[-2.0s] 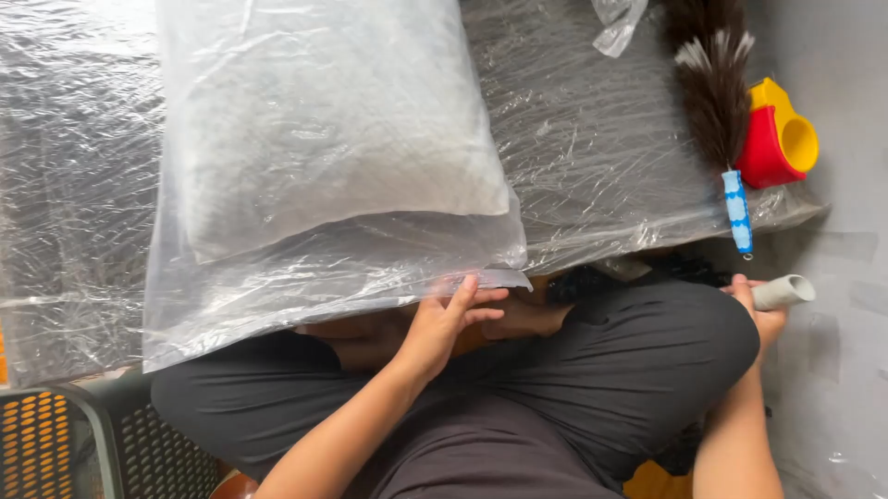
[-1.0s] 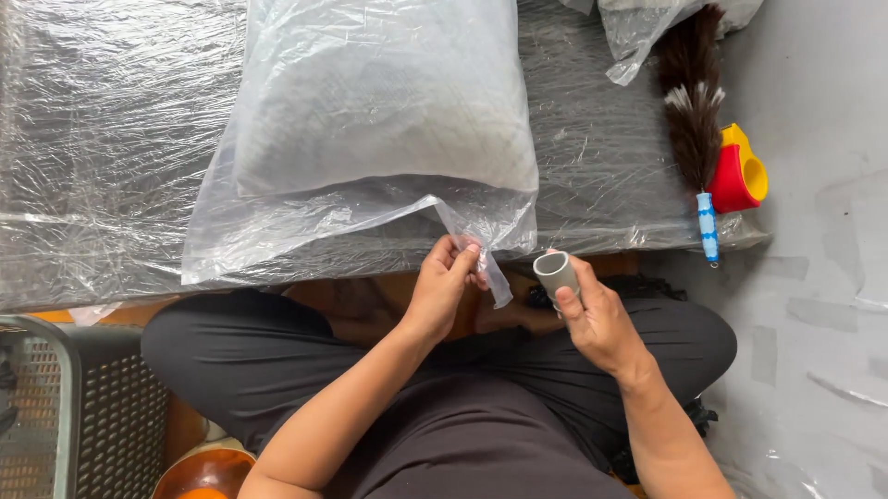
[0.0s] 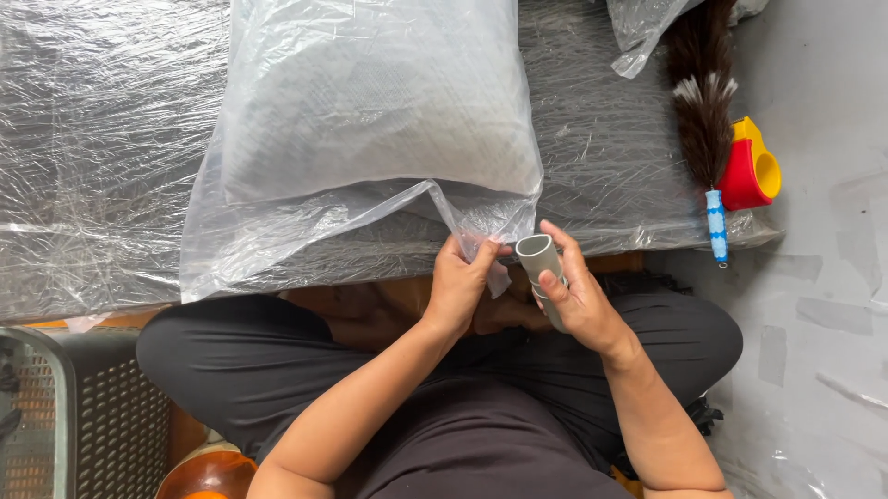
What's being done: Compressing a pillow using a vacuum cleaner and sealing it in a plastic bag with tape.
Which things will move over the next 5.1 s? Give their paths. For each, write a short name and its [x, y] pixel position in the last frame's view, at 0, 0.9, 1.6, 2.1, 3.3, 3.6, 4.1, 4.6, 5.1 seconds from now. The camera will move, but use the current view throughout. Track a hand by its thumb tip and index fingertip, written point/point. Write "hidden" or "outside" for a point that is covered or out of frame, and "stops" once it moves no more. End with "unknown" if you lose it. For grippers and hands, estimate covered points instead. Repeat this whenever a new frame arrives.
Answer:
white pillow in clear plastic bag: [377, 118] [379, 112] [380, 112] [377, 109] [374, 87] [375, 95] [374, 90] stops
grey vacuum hose nozzle: [545, 273] [527, 275] [526, 256] [527, 251] [517, 237] [517, 246] [519, 243] [510, 245] [509, 242]
left hand: [499, 244]/[493, 246] [512, 237]/[493, 240] [508, 239]/[493, 250] [505, 241]/[497, 251] [503, 259]/[499, 265] [503, 254]/[500, 262] [503, 257]/[499, 260] [504, 257]/[499, 263] [503, 236]/[509, 222]
right hand: [542, 269]/[539, 229] [523, 288]/[547, 219] [511, 272]/[517, 220] [515, 254]/[532, 226] [516, 248]/[531, 230] [514, 238]/[534, 240] [524, 219]/[529, 205] [512, 231]/[523, 206] [514, 228]/[520, 227]

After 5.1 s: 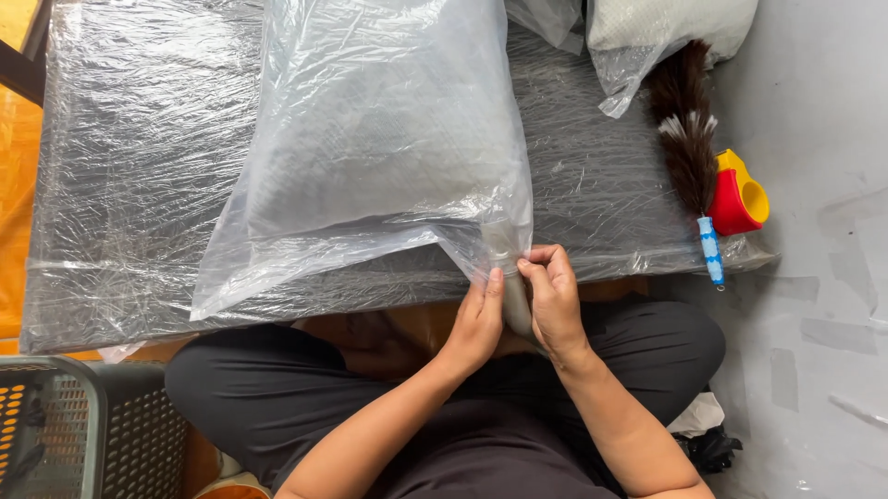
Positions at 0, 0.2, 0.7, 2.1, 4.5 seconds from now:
white pillow in clear plastic bag: [386, 139] [385, 137] [384, 136] [385, 130] [367, 212]
left hand: [502, 269]/[509, 256] [518, 256]/[525, 251] [532, 251]/[540, 293] [515, 274]/[513, 288] outside
right hand: [513, 262]/[520, 261] [525, 263]/[526, 266] [541, 239]/[530, 250] [478, 241]/[491, 255] [491, 231]/[489, 230]

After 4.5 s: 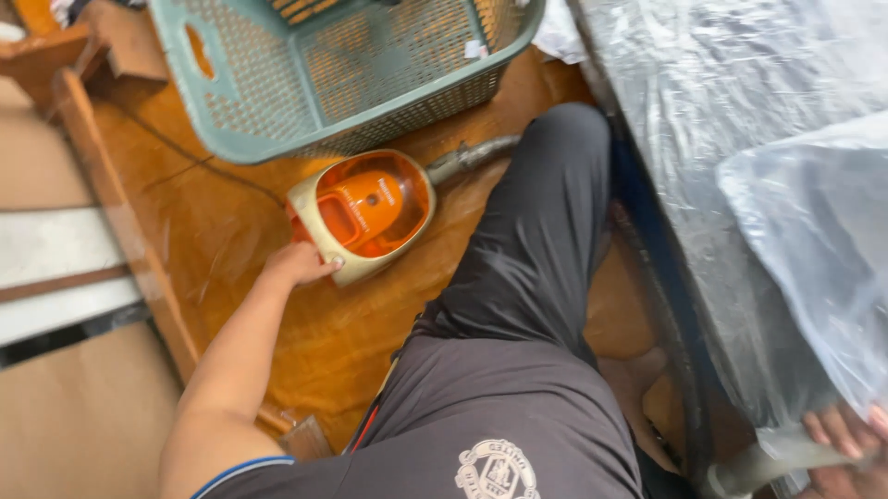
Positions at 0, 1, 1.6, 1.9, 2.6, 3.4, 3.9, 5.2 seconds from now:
white pillow in clear plastic bag: [826, 236] outside outside outside outside outside outside outside
grey vacuum hose nozzle: [788, 453] [869, 454] [858, 463] [862, 461] [874, 465] [880, 469] [880, 468] [871, 461]
left hand: [337, 266]/[317, 270] outside/[860, 126] outside outside outside outside outside outside
right hand: [879, 420]/[884, 421] outside outside/[882, 450] outside/[886, 447] outside outside outside outside

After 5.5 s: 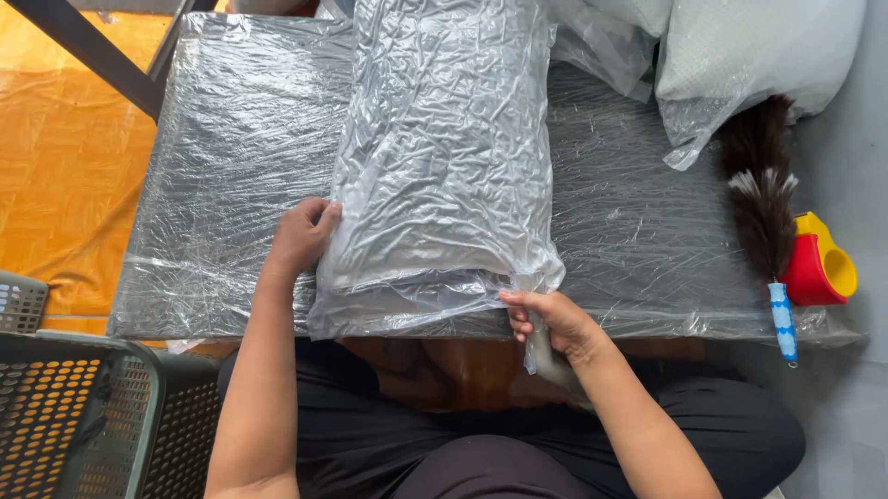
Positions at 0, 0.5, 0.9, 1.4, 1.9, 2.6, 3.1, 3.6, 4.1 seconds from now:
left hand: [339, 205]/[338, 216] [448, 167]/[405, 129] [448, 172]/[405, 133] [448, 171]/[405, 137] stops

